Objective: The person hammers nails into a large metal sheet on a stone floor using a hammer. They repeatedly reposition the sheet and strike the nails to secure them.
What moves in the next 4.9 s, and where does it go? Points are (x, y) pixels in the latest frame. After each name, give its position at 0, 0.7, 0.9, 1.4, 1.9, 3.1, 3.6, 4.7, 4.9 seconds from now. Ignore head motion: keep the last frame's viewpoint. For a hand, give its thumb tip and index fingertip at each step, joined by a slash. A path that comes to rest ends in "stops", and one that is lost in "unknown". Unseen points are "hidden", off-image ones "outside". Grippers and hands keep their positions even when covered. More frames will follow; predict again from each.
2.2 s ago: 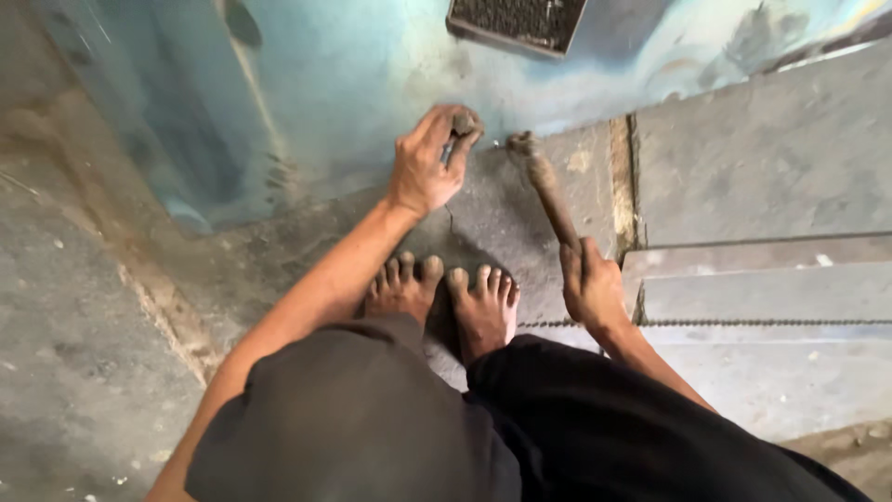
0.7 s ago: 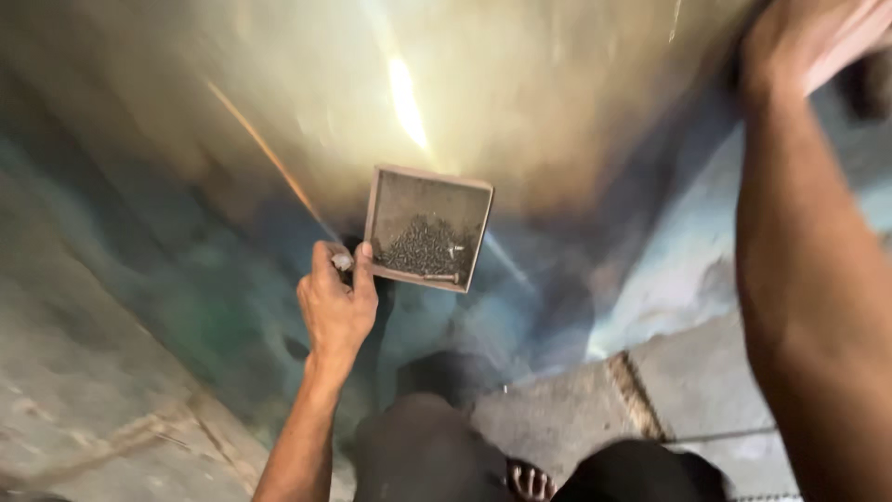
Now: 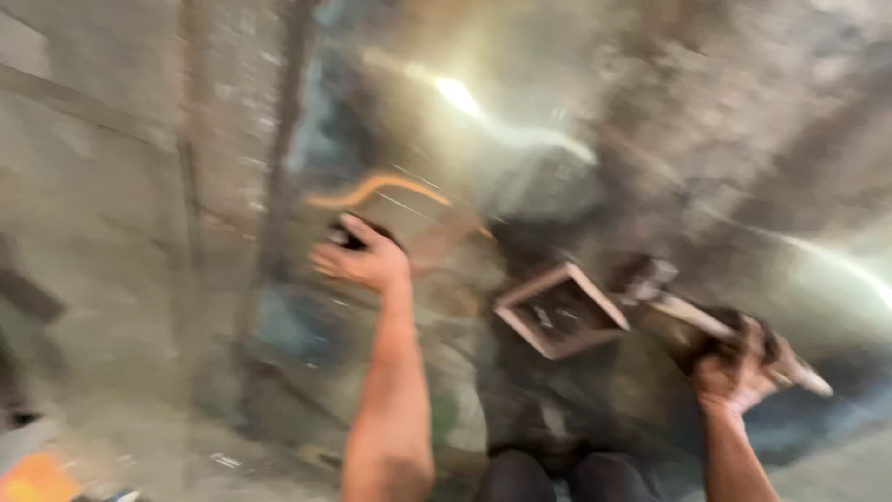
wooden-handled hammer: (714, 328) (761, 334) (675, 386) (391, 446) (385, 455) (295, 438) hidden hidden hidden
square metal box of nails: (560, 310) (560, 310) (560, 310) (574, 324) (559, 357) (341, 351) stops
small metal punch: (341, 236) (456, 218) (493, 212) hidden hidden hidden hidden hidden (309, 287)
large heat-stained metal sheet: (585, 195) (585, 195) (585, 195) (585, 195) (585, 195) (585, 195) (325, 308) (317, 328) (317, 328)
left hand: (347, 212)/(332, 238) (446, 209)/(428, 193) (506, 223)/(499, 204) (542, 263)/(569, 244) (508, 300)/(530, 293) (334, 250)/(355, 259) (263, 242)/(289, 275) unknown
right hand: (729, 340)/(741, 322) (712, 351)/(748, 350) (632, 386)/(655, 398) (367, 427)/(367, 438) (382, 432)/(380, 455) (251, 348)/(256, 360) (242, 339)/(251, 356) (226, 334)/(234, 346) (219, 321)/(228, 339)

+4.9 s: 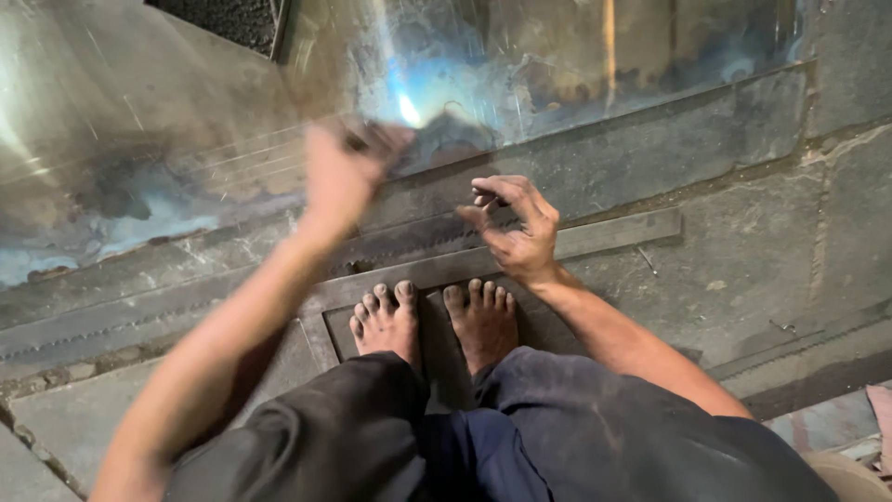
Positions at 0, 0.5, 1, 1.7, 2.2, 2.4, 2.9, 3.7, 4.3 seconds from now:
wooden-handled hammer: hidden hidden hidden hidden hidden (597, 72) (574, 213) (586, 223) (551, 215)
small metal punch: (357, 141) (339, 175) (323, 206) (315, 222) (385, 153) (409, 131) (474, 99) (523, 146) (477, 124)
large heat-stained metal sheet: (390, 86) (390, 86) (381, 106) (405, 100) (383, 82) (376, 98) stops
left hand: (381, 125)/(374, 138) (406, 198)/(417, 207) (354, 192)/(342, 201) (351, 208)/(349, 212) (392, 165)/(397, 154) (429, 140)/(432, 137) (490, 112)/(490, 97) (504, 153)/(522, 129) (478, 135)/(478, 120)
right hand: (469, 207)/(480, 184) (497, 181)/(505, 175) (502, 190)/(521, 155) (488, 197)/(514, 150) unknown

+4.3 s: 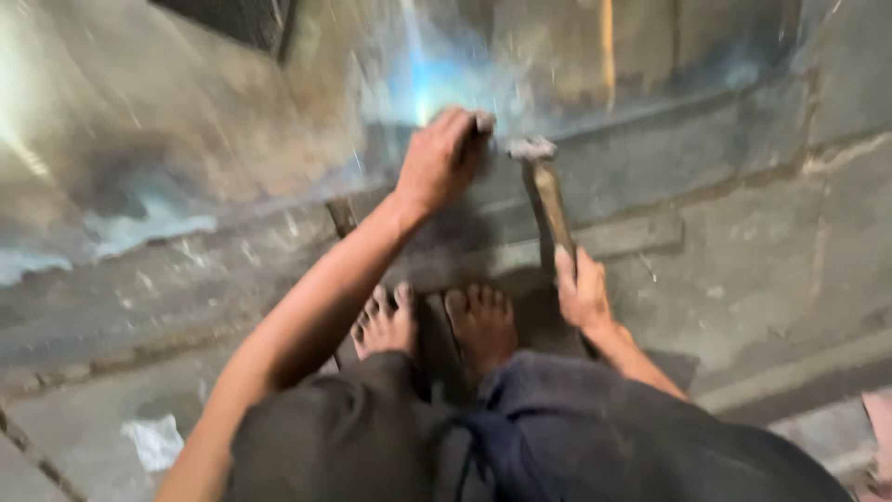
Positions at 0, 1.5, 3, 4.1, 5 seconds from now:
wooden-handled hammer: (555, 220) (710, 258) stops
square metal box of nails: (234, 21) hidden (807, 257) stops
small metal punch: (482, 128) (222, 96) hidden hidden hidden
large heat-stained metal sheet: (376, 91) (376, 91) (366, 67) (351, 42) (380, 46)
left hand: (483, 139)/(484, 124) (238, 109)/(219, 92) (356, 202)/(360, 225) (355, 172)/(362, 201) (359, 220)/(352, 244)

